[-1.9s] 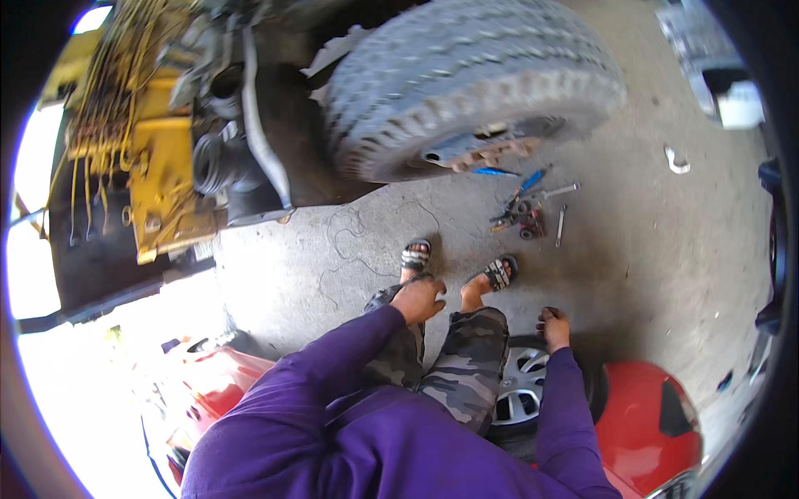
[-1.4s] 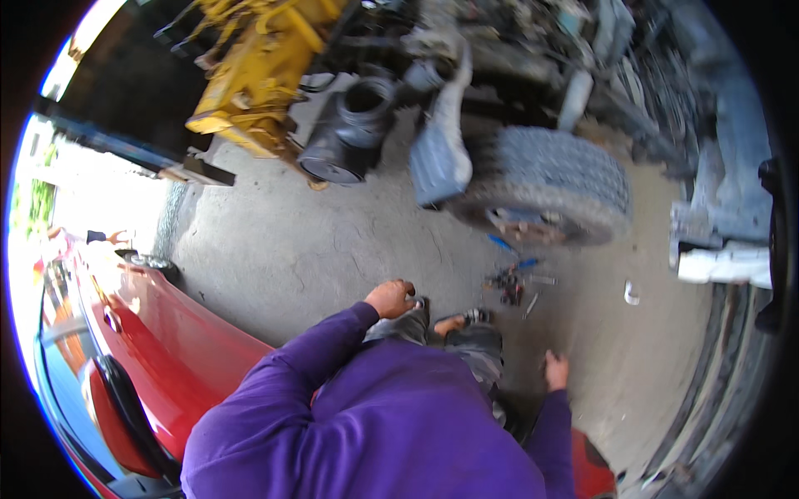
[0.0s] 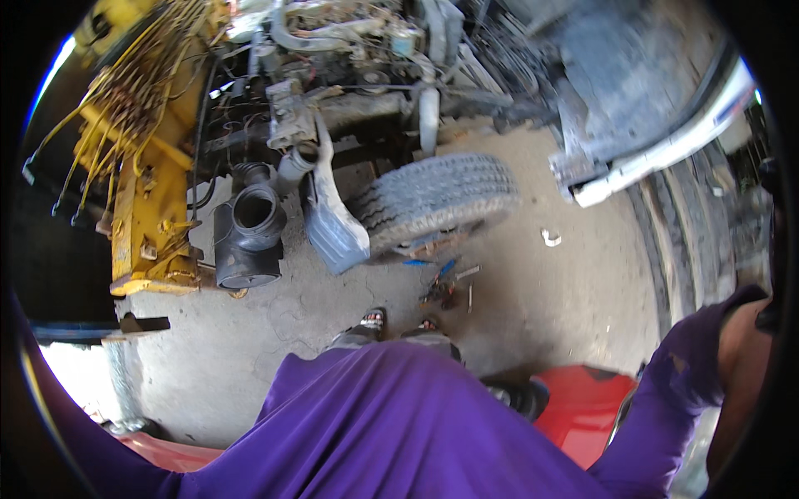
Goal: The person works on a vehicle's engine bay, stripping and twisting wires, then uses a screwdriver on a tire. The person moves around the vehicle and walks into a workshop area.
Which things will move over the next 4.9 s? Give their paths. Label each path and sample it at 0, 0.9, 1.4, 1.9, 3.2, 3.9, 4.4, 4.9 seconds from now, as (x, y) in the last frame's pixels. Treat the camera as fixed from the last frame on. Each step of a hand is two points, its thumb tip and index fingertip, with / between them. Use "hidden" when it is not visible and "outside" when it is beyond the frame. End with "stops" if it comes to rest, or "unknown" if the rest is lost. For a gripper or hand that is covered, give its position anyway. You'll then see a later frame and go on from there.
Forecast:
left hand: (170, 269)/(169, 260) (113, 461)/(112, 457) (106, 443)/(109, 443) (260, 389)/(257, 386) (345, 327)/(345, 321) (407, 269)/(404, 272) (495, 250)/(490, 251) (555, 252)/(550, 250)
right hand: (735, 253)/(735, 229) (88, 301)/(85, 291) (76, 284)/(76, 271) (403, 254)/(405, 234) (513, 365)/(512, 373) (440, 417)/(437, 409) (540, 362)/(538, 365) (576, 358)/(574, 357)

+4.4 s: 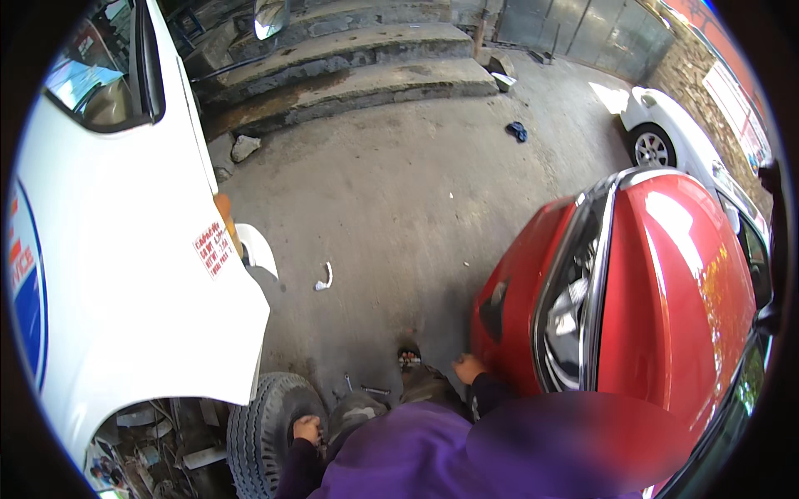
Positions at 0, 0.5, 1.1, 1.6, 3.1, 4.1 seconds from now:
left hand: (317, 418)/(318, 419) (327, 316)/(325, 317) (340, 106)/(336, 114) (332, 125)/(331, 131) outside outside
right hand: (452, 368)/(457, 361) (465, 295)/(464, 293) (454, 157)/(454, 162) (420, 45)/(420, 47) outside outside

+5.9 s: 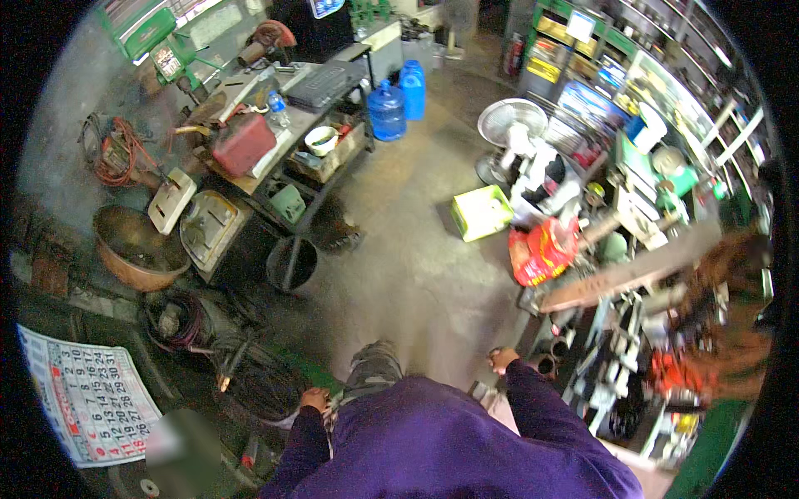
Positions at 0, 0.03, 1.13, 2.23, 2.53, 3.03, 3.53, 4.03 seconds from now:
left hand: (327, 395)/(331, 396) (326, 389)/(331, 391) (380, 144)/(378, 148) (442, 60)/(440, 64) (453, 42)/(453, 46) (472, 2)/(469, 4) outside outside/(476, 2)
right hand: (493, 366)/(492, 361) (491, 353)/(490, 348) (484, 97)/(485, 102) (508, 43)/(509, 46) (491, 30)/(491, 32) (515, 45)/(515, 47) (505, 32)/(507, 34) (502, 19)/(504, 22)

